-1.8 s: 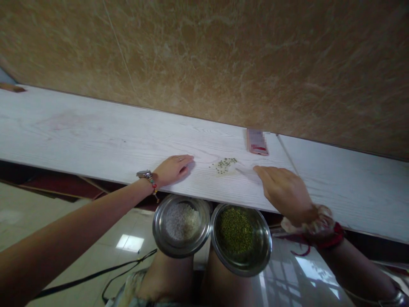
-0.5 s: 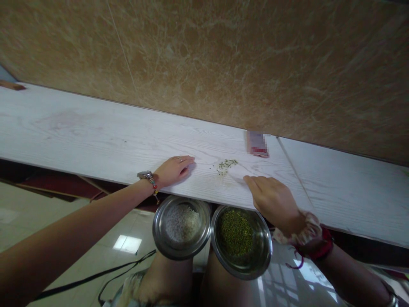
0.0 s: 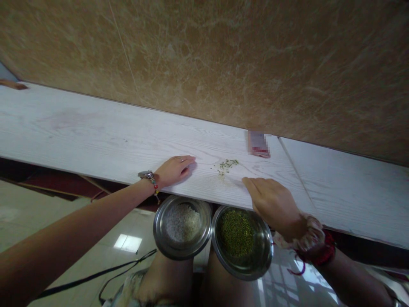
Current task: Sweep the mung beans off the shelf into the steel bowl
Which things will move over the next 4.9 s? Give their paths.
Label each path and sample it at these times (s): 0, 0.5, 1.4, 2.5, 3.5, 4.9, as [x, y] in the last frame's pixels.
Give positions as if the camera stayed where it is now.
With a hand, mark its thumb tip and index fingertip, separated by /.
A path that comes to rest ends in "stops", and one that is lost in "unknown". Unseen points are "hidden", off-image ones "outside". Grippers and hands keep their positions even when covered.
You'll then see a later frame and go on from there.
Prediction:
translucent plastic scraper sheet: [238, 180] [234, 180] [230, 174] [228, 178] [221, 181] [256, 195]
left hand: [188, 169]/[195, 163] [188, 169]/[195, 163] [189, 169]/[196, 163] [189, 169]/[195, 163] [186, 167]/[192, 160] [172, 165]/[177, 156]
right hand: [257, 189]/[243, 185] [252, 186]/[240, 183] [245, 177]/[235, 177] [242, 180]/[231, 180] [235, 182]/[225, 181] [265, 182]/[264, 178]

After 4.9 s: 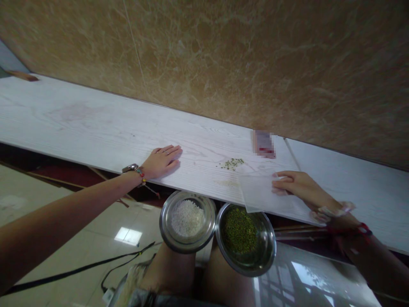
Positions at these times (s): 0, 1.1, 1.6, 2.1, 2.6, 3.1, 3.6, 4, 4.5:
translucent plastic scraper sheet: [261, 194] [221, 171] [223, 178] [245, 154] [242, 172] [251, 189] [271, 176] [269, 183] [262, 178]
left hand: [178, 161]/[183, 153] [169, 155]/[172, 149] [170, 156]/[173, 149] [184, 162]/[190, 157] [192, 160]/[199, 153] [194, 161]/[200, 156] [202, 160]/[205, 154] stops
right hand: [271, 182]/[270, 177] [224, 157]/[217, 153] [220, 160]/[211, 153] [256, 151]/[246, 151] [260, 179]/[246, 179] [270, 204]/[258, 202] [287, 190]/[271, 182] [286, 195]/[270, 188] [284, 191]/[265, 188]

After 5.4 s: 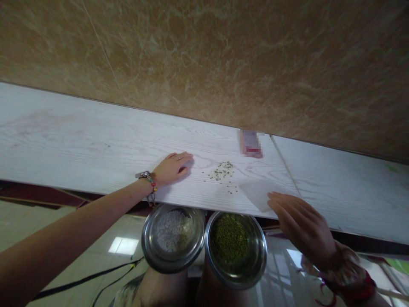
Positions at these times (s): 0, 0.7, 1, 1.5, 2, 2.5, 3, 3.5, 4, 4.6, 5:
translucent plastic scraper sheet: [258, 194] [255, 199] [259, 196] [257, 199] [256, 199] [249, 190] [248, 181] [244, 181] [247, 189] [244, 190] [243, 189]
right hand: [279, 213]/[264, 206] [280, 217]/[263, 210] [282, 216]/[267, 209] [283, 216]/[264, 210] [282, 212]/[264, 208] [272, 197]/[255, 195] [272, 189]/[256, 187] [267, 189]/[251, 188] [273, 197]/[253, 195] [268, 197]/[254, 196] [270, 197]/[254, 196]

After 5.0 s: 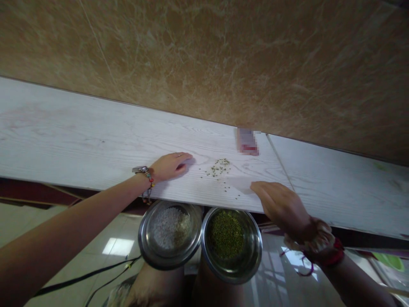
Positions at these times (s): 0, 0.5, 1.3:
translucent plastic scraper sheet: [240, 184] [244, 182] [244, 200]
right hand: [266, 191]/[251, 191] [266, 190]/[250, 188] [268, 208]/[253, 210]

